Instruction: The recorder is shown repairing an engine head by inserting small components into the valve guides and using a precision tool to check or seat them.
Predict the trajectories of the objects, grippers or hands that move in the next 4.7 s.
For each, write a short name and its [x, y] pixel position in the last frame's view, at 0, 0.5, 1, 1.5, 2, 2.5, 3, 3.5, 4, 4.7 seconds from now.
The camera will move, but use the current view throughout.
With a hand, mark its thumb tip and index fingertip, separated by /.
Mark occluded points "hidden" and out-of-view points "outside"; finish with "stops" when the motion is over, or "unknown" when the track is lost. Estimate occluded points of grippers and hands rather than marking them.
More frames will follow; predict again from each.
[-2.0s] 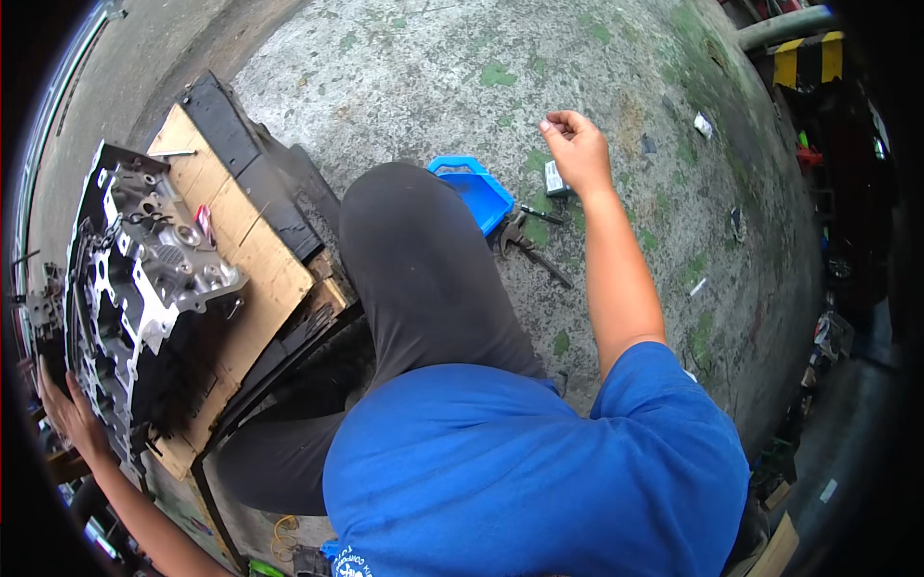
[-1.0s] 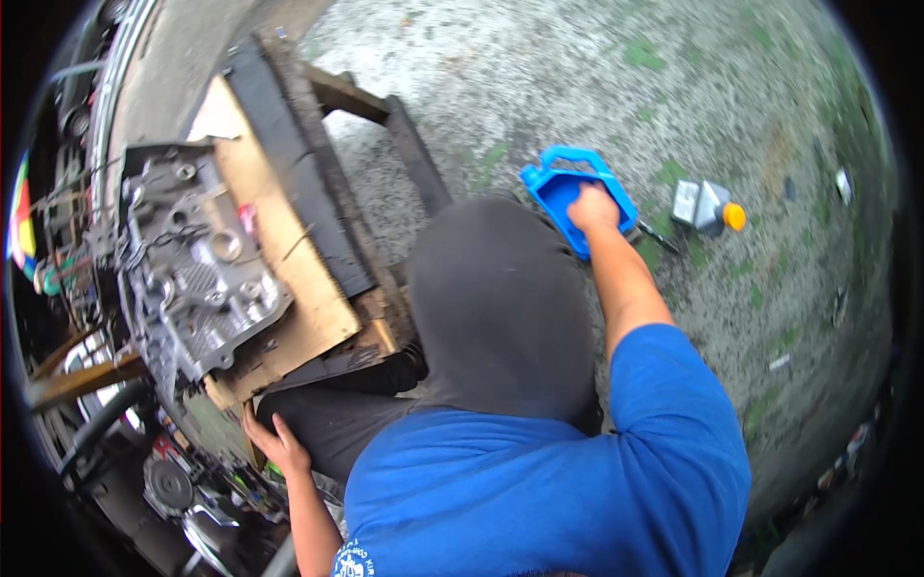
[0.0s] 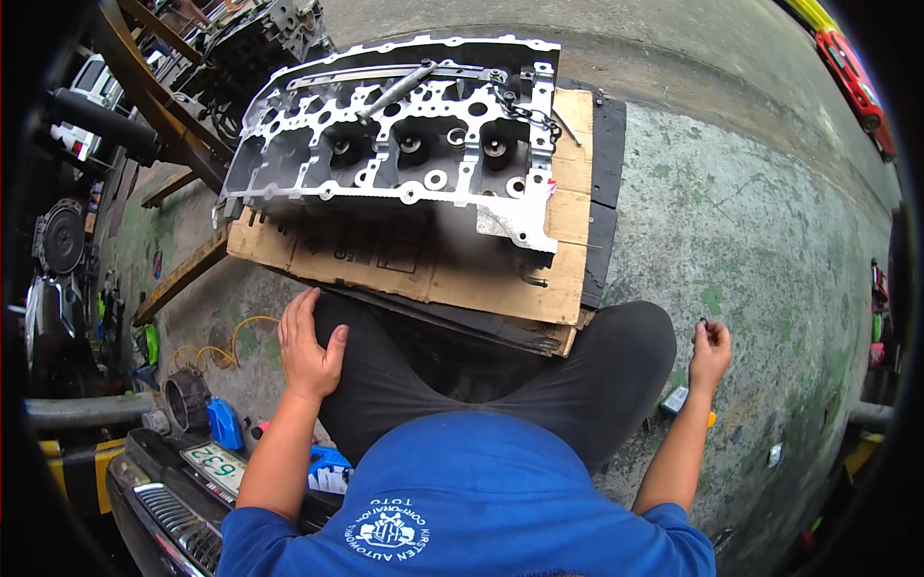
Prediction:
small round valve spring retainer: [705, 323] [469, 140] [451, 133] hidden hidden hidden hidden hidden [458, 132] [458, 132]
left hand: [345, 328]/[314, 292] [344, 334]/[316, 297] [346, 337]/[327, 301] [327, 324]/[313, 295] [306, 308]/[294, 283] [299, 305]/[285, 279] [303, 313]/[291, 289] [332, 327]/[319, 303] [485, 338]/[524, 345] [457, 362]/[466, 362]
right hand: [699, 324]/[702, 326] [497, 144]/[498, 136] [488, 140]/[487, 130] [760, 287]/[761, 279] [615, 378]/[619, 368] [593, 363]/[587, 364] [596, 362]/[591, 364] [631, 356]/[632, 351] [530, 377]/[523, 365] [475, 372]/[474, 359]

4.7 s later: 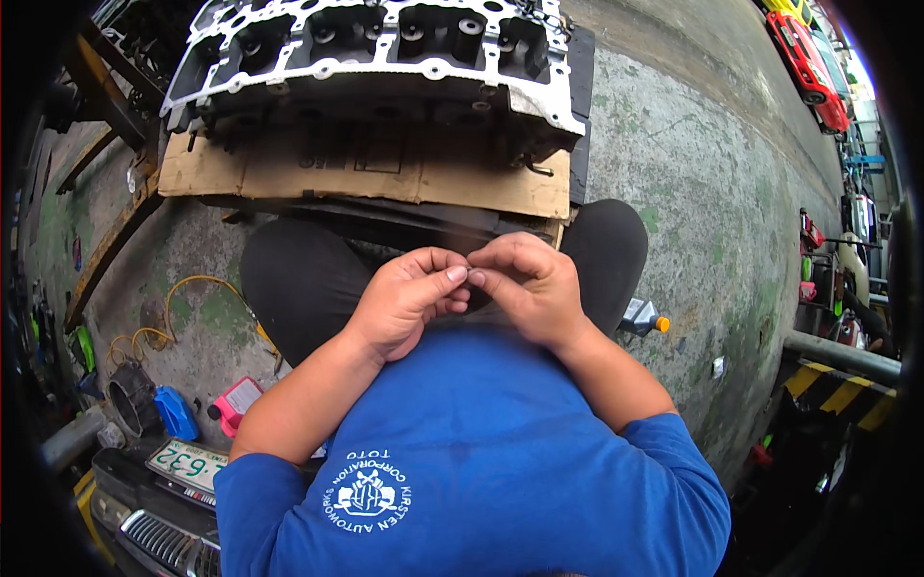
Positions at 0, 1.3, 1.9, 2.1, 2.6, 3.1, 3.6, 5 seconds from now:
left hand: [458, 268]/[465, 267] [460, 262]/[478, 249] [477, 246]/[493, 233] [485, 256]/[502, 246] [489, 264]/[508, 254] [498, 270]/[512, 257] [484, 235]/[496, 234] [427, 366]/[418, 318]
right hand: [478, 276]/[476, 261] [487, 249]/[486, 243] [506, 26]/[506, 15] [494, 24]/[495, 18] [497, 30]/[497, 27] [502, 18]/[496, 9] [627, 244]/[639, 230] [631, 280]/[614, 272]

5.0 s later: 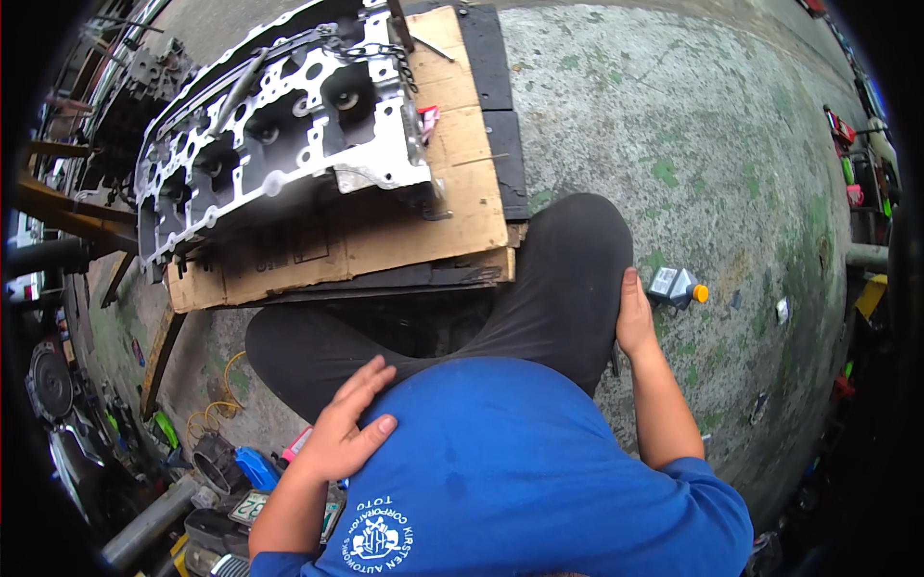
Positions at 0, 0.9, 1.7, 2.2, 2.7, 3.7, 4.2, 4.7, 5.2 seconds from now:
long metal valve spring compressor lever with chain: [238, 75] [263, 63] [193, 103] [229, 120] [248, 121] [256, 116] [246, 121] [244, 139] [257, 120]
left hand: [395, 423]/[390, 376] [188, 117]/[188, 113] [100, 214]/[99, 214] [153, 235]/[160, 248] [175, 236]/[186, 215] [178, 219]/[172, 230] [164, 227]/[160, 250] [159, 254]/[151, 268] [170, 227]/[166, 242]
right hand: [628, 271]/[613, 262] [528, 226]/[525, 197] [300, 83]/[306, 61] [312, 90]/[320, 72] [316, 97]/[323, 76] [393, 51]/[399, 26] [351, 52]/[374, 47] [363, 61]/[386, 47] [403, 53]/[448, 41]

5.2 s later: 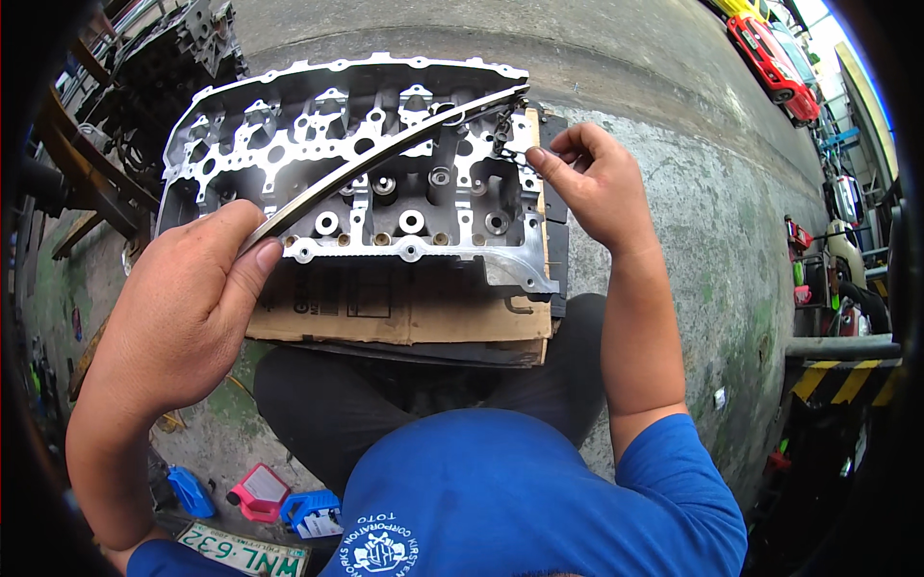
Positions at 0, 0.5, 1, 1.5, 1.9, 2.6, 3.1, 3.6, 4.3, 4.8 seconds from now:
long metal valve spring compressor lever with chain: [372, 156] [377, 155] [388, 180] [392, 183] [391, 175] [386, 182] [388, 181] [382, 167] [399, 186] [399, 179]
left hand: [261, 245]/[243, 260] [250, 257]/[259, 249] [275, 290]/[286, 255] [277, 285]/[282, 269] [282, 271]/[288, 258] [293, 272]/[295, 260] [293, 272]/[299, 252] [287, 251]/[293, 234] [306, 279]/[319, 243] [309, 280]/[319, 244]
right hand: [530, 156]/[557, 156] [455, 172]/[461, 145] [463, 179]/[472, 166] [479, 185]/[484, 160] [521, 230]/[522, 205] [449, 219]/[457, 181] [452, 215]/[461, 191] [461, 211]/[459, 182] [470, 224]/[467, 195] [594, 202]/[568, 173]

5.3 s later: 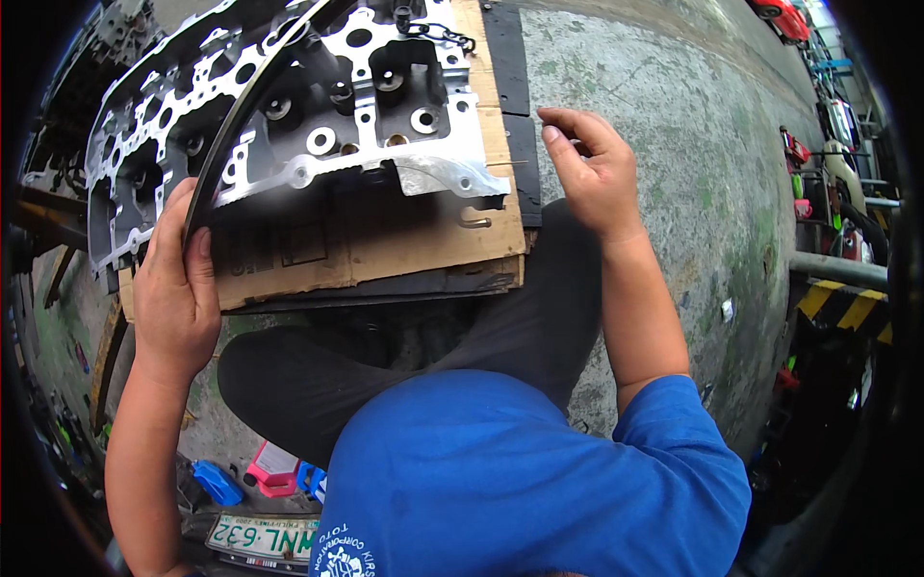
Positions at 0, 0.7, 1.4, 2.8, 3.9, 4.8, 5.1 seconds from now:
long metal valve spring compressor lever with chain: [257, 87] [292, 90] [300, 92] [300, 104] stops
thin metal pick rod: hidden hidden [419, 93] [354, 89] [354, 92] [401, 76] [404, 79]
left hand: [195, 236]/[199, 187] [222, 234]/[221, 190] [230, 234]/[222, 190] [243, 237]/[229, 194] stops
right hand: [551, 132]/[546, 115] [537, 165]/[536, 154] [471, 127]/[450, 106] [391, 100]/[373, 91] [389, 97]/[377, 89] [431, 81]/[421, 67] [442, 81]/[432, 67]

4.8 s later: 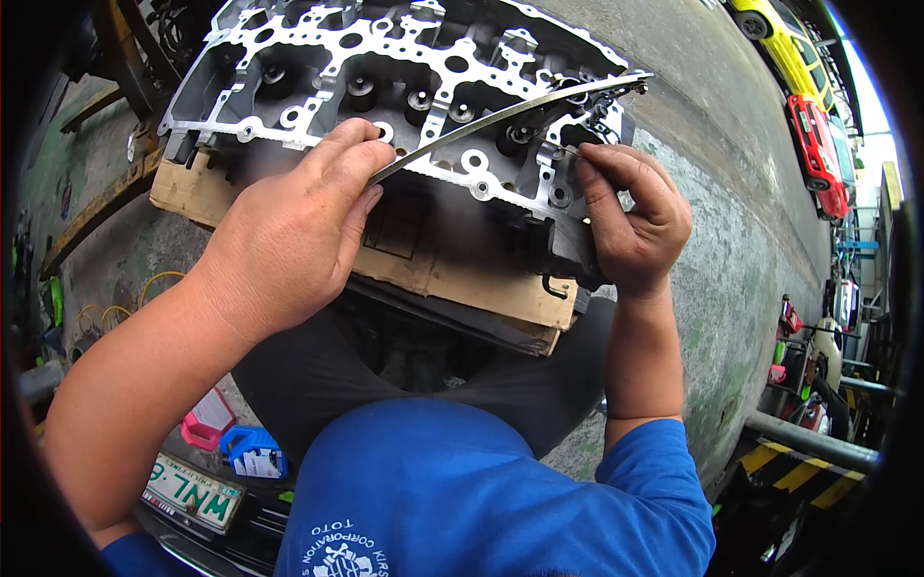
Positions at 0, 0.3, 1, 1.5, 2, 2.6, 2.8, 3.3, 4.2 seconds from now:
long metal valve spring compressor lever with chain: [488, 120] [490, 120] [485, 101] [488, 93] [492, 107] [488, 113] [494, 111] stops
thin metal pick rod: [569, 150] [573, 155] [495, 336] hidden hidden hidden hidden hidden hidden
left hand: [368, 197]/[382, 152] [367, 199]/[381, 154] [342, 180]/[373, 137] [340, 182]/[372, 133] [355, 186]/[380, 143] [359, 187]/[379, 148] [362, 188]/[377, 149] [363, 185]/[381, 149] [377, 175]/[388, 141]
right hand: [587, 167]/[589, 154] [597, 173]/[599, 160] [526, 358]/[515, 345] [564, 291]/[568, 287] [565, 286]/[575, 285] [629, 198]/[622, 189] [587, 174]/[581, 158] [542, 158]/[536, 144] [591, 151]/[588, 142]

